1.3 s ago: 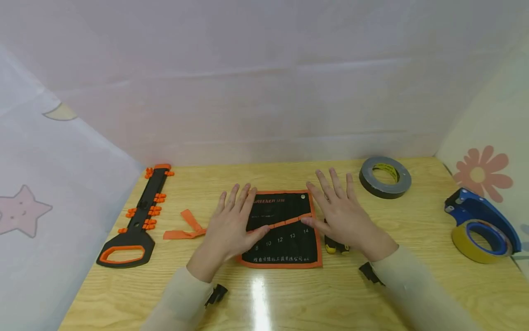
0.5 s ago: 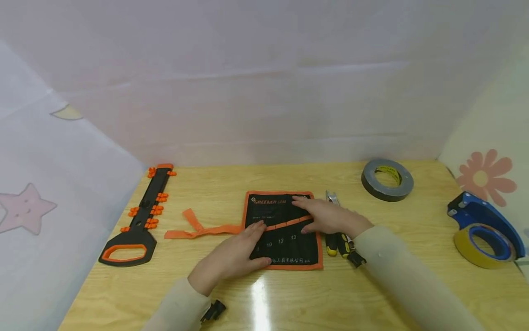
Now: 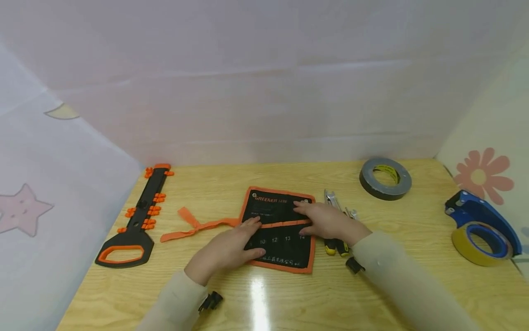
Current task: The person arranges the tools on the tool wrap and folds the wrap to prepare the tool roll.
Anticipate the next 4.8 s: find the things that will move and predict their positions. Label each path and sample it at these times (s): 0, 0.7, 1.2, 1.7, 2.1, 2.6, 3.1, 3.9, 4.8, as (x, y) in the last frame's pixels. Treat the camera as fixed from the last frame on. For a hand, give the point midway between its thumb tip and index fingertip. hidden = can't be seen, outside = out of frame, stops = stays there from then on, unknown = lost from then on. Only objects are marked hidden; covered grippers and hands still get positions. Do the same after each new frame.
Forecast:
left hand: (257, 237) (258, 224) unknown
right hand: (289, 222) (293, 234) (290, 241) (288, 220) (282, 216) (284, 222) (290, 229) (297, 238) (316, 226)

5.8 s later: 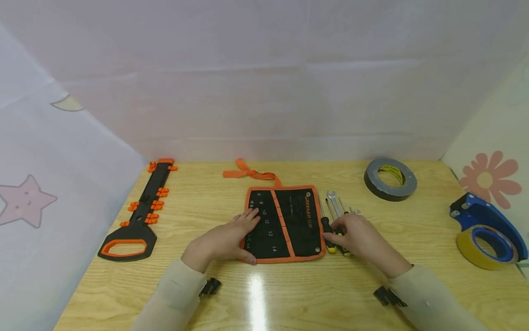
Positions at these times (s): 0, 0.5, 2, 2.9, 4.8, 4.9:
large black and yellow screwdriver: (326, 223) (326, 223) (339, 213) (334, 228) (315, 241) (313, 242)
right hand: (319, 235) (319, 234) (339, 222) (339, 232) (320, 243) (318, 244)

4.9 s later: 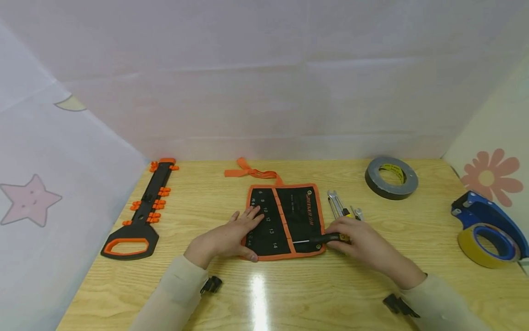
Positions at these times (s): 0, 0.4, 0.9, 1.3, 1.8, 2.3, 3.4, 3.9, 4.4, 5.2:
large black and yellow screwdriver: (313, 240) (304, 242) (300, 243) stops
right hand: (319, 242) (311, 243) (303, 244) (301, 242) (303, 244) (298, 243) (324, 232) (335, 239) stops

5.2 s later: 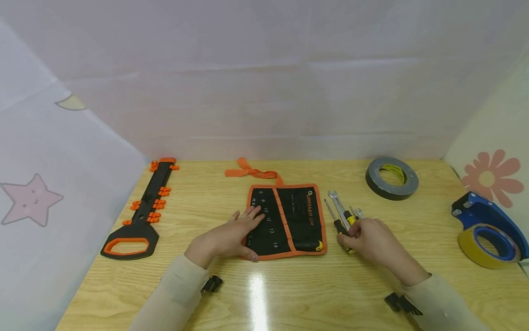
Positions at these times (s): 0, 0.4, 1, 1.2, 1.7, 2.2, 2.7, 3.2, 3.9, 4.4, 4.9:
small black and yellow screwdriver: (339, 225) (340, 217) (332, 216) (328, 220) (325, 227) (320, 227) (311, 227) (304, 227) (294, 228) stops
right hand: (337, 241) (342, 233) (337, 227) (334, 227) (331, 229) (328, 226) (318, 228) (311, 227) (300, 229) stops

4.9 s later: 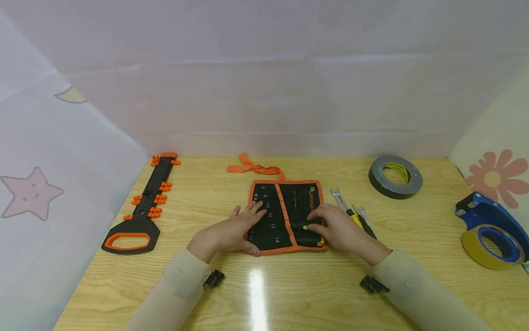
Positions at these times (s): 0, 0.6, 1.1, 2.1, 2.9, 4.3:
silver combination wrench: (342, 205) (342, 205) (342, 205) (342, 205) (348, 217) (346, 206)
right hand: (301, 225) (299, 223) (298, 223) (333, 209) (337, 217) (337, 203)

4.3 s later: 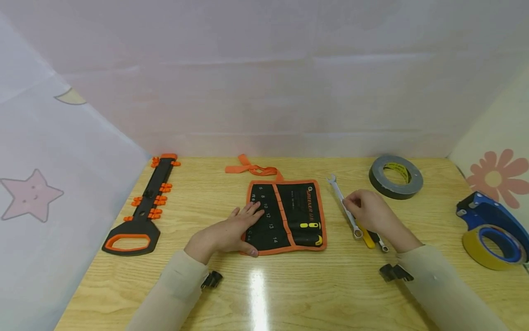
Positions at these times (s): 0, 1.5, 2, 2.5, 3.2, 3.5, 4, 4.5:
silver combination wrench: (345, 208) (326, 203) (321, 209) (313, 214) (307, 215) (307, 214) (300, 214) (292, 215)
right hand: (337, 204) (321, 203) (314, 212) (308, 216) (302, 217) (301, 217) (293, 218) (285, 218)

